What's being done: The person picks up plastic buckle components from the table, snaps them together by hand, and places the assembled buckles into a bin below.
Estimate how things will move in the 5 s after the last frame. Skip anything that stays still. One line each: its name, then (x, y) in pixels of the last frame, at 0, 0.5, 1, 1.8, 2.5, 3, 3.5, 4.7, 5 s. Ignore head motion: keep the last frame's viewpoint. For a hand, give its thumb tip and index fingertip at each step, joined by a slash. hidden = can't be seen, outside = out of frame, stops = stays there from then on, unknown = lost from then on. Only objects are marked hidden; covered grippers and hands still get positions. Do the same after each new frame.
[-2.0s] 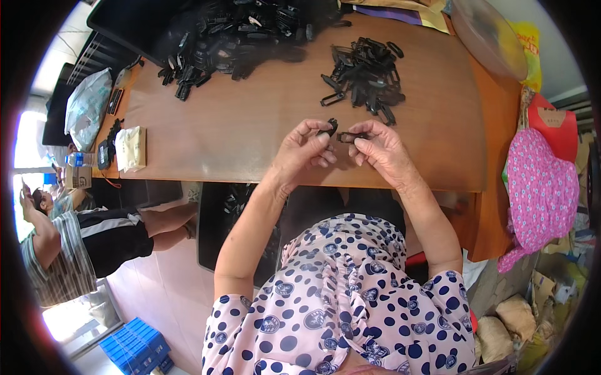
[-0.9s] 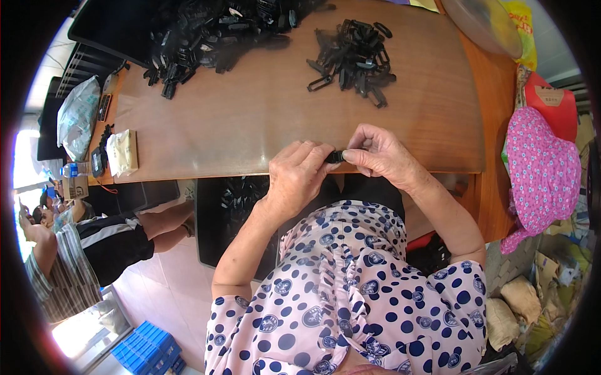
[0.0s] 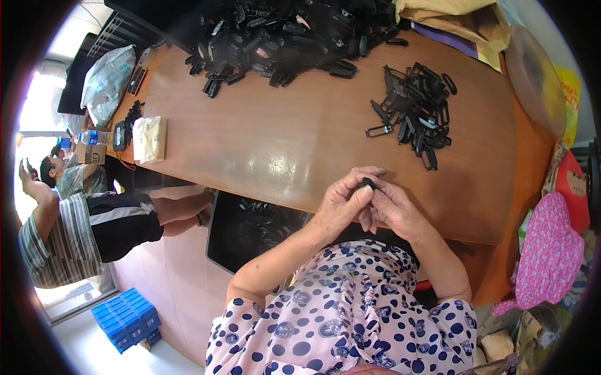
black plastic buckle body: hidden hidden (325, 138) (380, 206) (372, 210) (375, 189) (369, 174) hidden hidden
black plastic buckle loop: (379, 131) (373, 133) (388, 159) (398, 215) (385, 216) (381, 200) (378, 174) hidden hidden
black plastic buckle body: hidden hidden (316, 87) (316, 87) (316, 87) (316, 87) (316, 87) (346, 125) (371, 173)
black plastic buckle loop: hidden hidden hidden hidden hidden hidden hidden (433, 160) (438, 189)
left hand: (372, 191)/(382, 185) (285, 82)/(279, 76) (335, 143)/(331, 125) (376, 211)/(384, 199) (375, 220)/(377, 207) (379, 200)/(386, 190) (378, 179)/(386, 174) (344, 131)/(340, 117) (379, 178)/(381, 162)
right hand: (374, 188)/(355, 188) (384, 140)/(382, 134) (390, 160)/(385, 154) (400, 210)/(400, 205) (386, 210)/(388, 211) (382, 191)/(358, 192) (380, 183)/(363, 173) (432, 168)/(431, 166) (434, 196)/(430, 177)

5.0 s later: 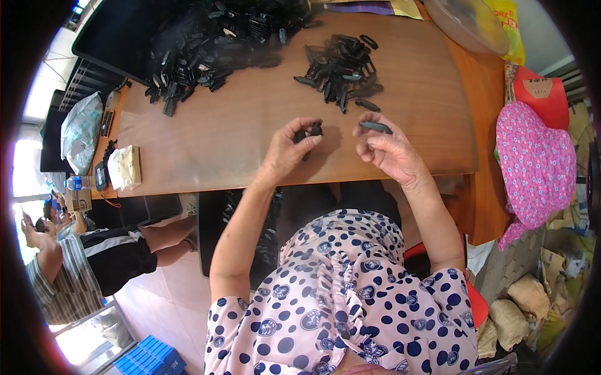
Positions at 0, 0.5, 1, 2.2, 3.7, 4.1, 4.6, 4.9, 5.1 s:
black plastic buckle body: (308, 132) (333, 156) (336, 169) (295, 196) hidden hidden hidden hidden hidden
black plastic buckle loop: (376, 127) (354, 154) (346, 168) (305, 200) hidden hidden hidden hidden hidden
black plastic buckle body: hidden hidden hidden hidden (286, 116) (323, 155) (332, 173) (331, 176) (332, 179)
black plastic buckle loop: (367, 104) (367, 104) (367, 104) (367, 104) (375, 116) (350, 157) (346, 174) (343, 176) (344, 180)
left hand: (320, 137)/(319, 124) (338, 163)/(337, 149) (333, 175)/(334, 163) (299, 206)/(303, 193) (285, 123)/(285, 110) (324, 164)/(325, 148) (332, 181)/(334, 167) (327, 182)/(329, 168) (333, 186)/(333, 172)
right hand: (373, 133)/(364, 119) (358, 151)/(357, 147) (348, 166)/(351, 162) (306, 209)/(300, 216) (373, 124)/(370, 118) (357, 159)/(346, 150) (351, 172)/(349, 169) (346, 174)/(351, 170) (345, 173)/(347, 174)

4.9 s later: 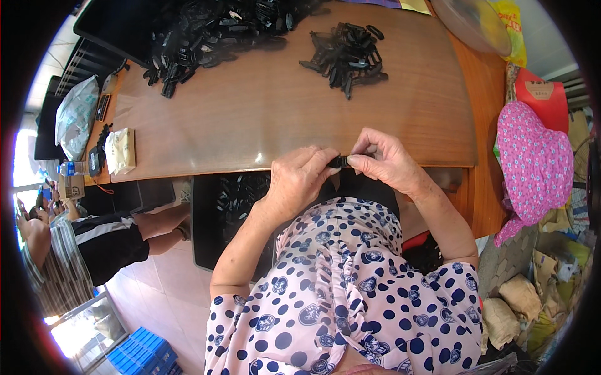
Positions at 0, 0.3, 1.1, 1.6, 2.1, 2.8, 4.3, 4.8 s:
black plastic buckle body: (335, 161) (336, 165) (304, 99) hidden hidden hidden hidden hidden
black plastic buckle loop: (347, 161) (348, 165) (306, 101) hidden hidden hidden hidden hidden
black plastic buckle body: hidden hidden (274, 38) (276, 44) (302, 92) (337, 141) (293, 99) hidden
black plastic buckle loop: hidden hidden hidden hidden (337, 77) (363, 139) (307, 116) hidden
black plastic buckle loop: hidden hidden (309, 60) (306, 57) (305, 83) (305, 83) (305, 83) (299, 93)
left hand: (331, 167)/(334, 153) (336, 172)/(337, 158) (294, 84)/(303, 83) (273, 56)/(273, 49) (310, 100)/(312, 93) (341, 151)/(340, 136) (300, 110)/(310, 111) (246, 48)/(260, 34)
right hand: (351, 159)/(355, 156) (350, 158)/(351, 160) (308, 104)/(306, 101) (309, 63)/(312, 59) (335, 87)/(339, 78) (361, 144)/(363, 133) (307, 126)/(299, 134) (311, 91)/(301, 87)

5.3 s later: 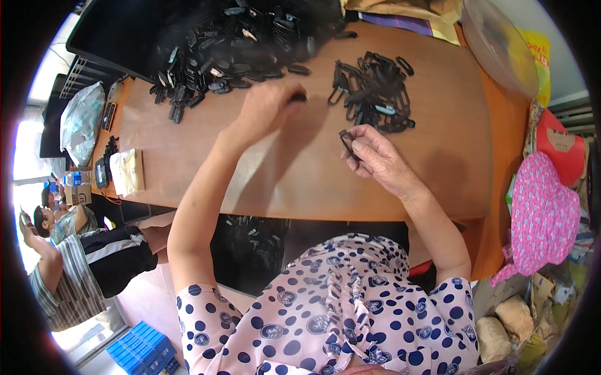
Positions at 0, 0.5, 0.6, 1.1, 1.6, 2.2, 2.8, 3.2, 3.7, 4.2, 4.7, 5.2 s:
black plastic buckle body: (297, 97) (343, 193) (345, 196) (344, 212) (325, 227) (302, 238) (272, 242) (269, 239) (256, 240) (264, 247) hidden hidden
black plastic buckle loop: (349, 145) (359, 196) (360, 198) (357, 213) (335, 230) (306, 241) (276, 242) (273, 239) (259, 241) (266, 247) hidden hidden
left hand: (298, 103)/(301, 91) (346, 203)/(347, 188) (348, 205)/(348, 190) (346, 220)/(345, 204) (332, 233)/(330, 221) (300, 251)/(304, 230) (274, 253)/(280, 235) (258, 247)/(255, 234) (249, 247)/(253, 239) (268, 256)/(267, 238) (263, 250)/(263, 243) (246, 145)/(243, 130)
right hand: (354, 145)/(345, 139) (362, 195)/(357, 192) (362, 197)/(358, 195) (359, 211)/(359, 208) (337, 225)/(339, 227) (308, 245)/(297, 239) (276, 249)/(271, 244) (270, 247)/(270, 235) (260, 246)/(258, 236) (269, 251)/(265, 248) (268, 266)/(263, 251) (344, 113)/(337, 102)

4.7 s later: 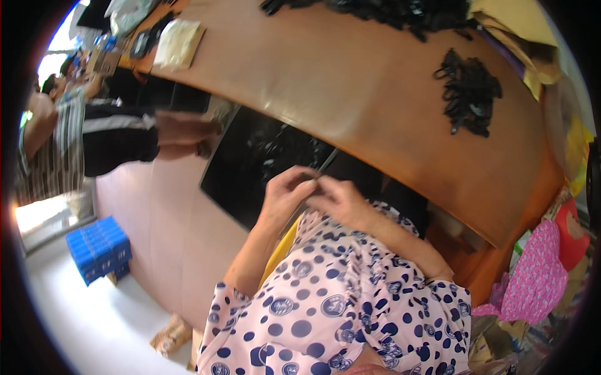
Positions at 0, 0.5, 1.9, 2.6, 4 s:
black plastic buckle body: hidden hidden (432, 151) (427, 176) hidden
black plastic buckle loop: hidden hidden (448, 164) (438, 184) hidden
left hand: (311, 183)/(313, 175) (351, 70)/(356, 56) (427, 157)/(433, 144) (419, 180)/(427, 170) (423, 35)/(415, 33)
right hand: (310, 202)/(307, 184) (448, 96)/(448, 84) (453, 166)/(452, 157) (441, 184)/(442, 180) (444, 97)/(445, 83)

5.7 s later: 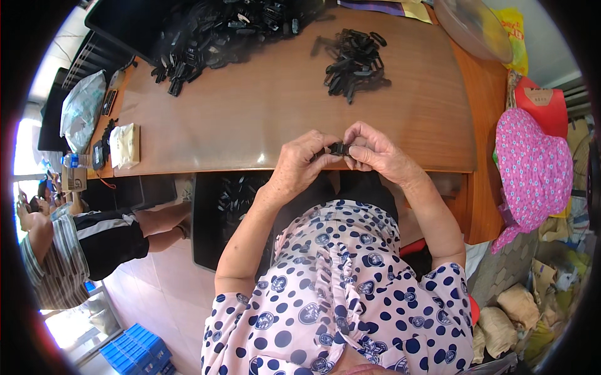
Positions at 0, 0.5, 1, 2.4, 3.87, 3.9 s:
black plastic buckle body: (333, 148) (327, 159) (303, 168) (271, 195) hidden hidden
black plastic buckle loop: (348, 150) (336, 159) (314, 173) (275, 194) hidden hidden
left hand: (334, 157)/(335, 143) (326, 167)/(325, 153) (310, 177)/(310, 167) (259, 196)/(262, 194) (236, 217)/(223, 207) (236, 207)/(224, 196)
right hand: (350, 148)/(346, 145) (336, 156)/(336, 154) (312, 163)/(305, 169) (271, 204)/(274, 190) (287, 157)/(280, 142) (296, 138)/(289, 124)

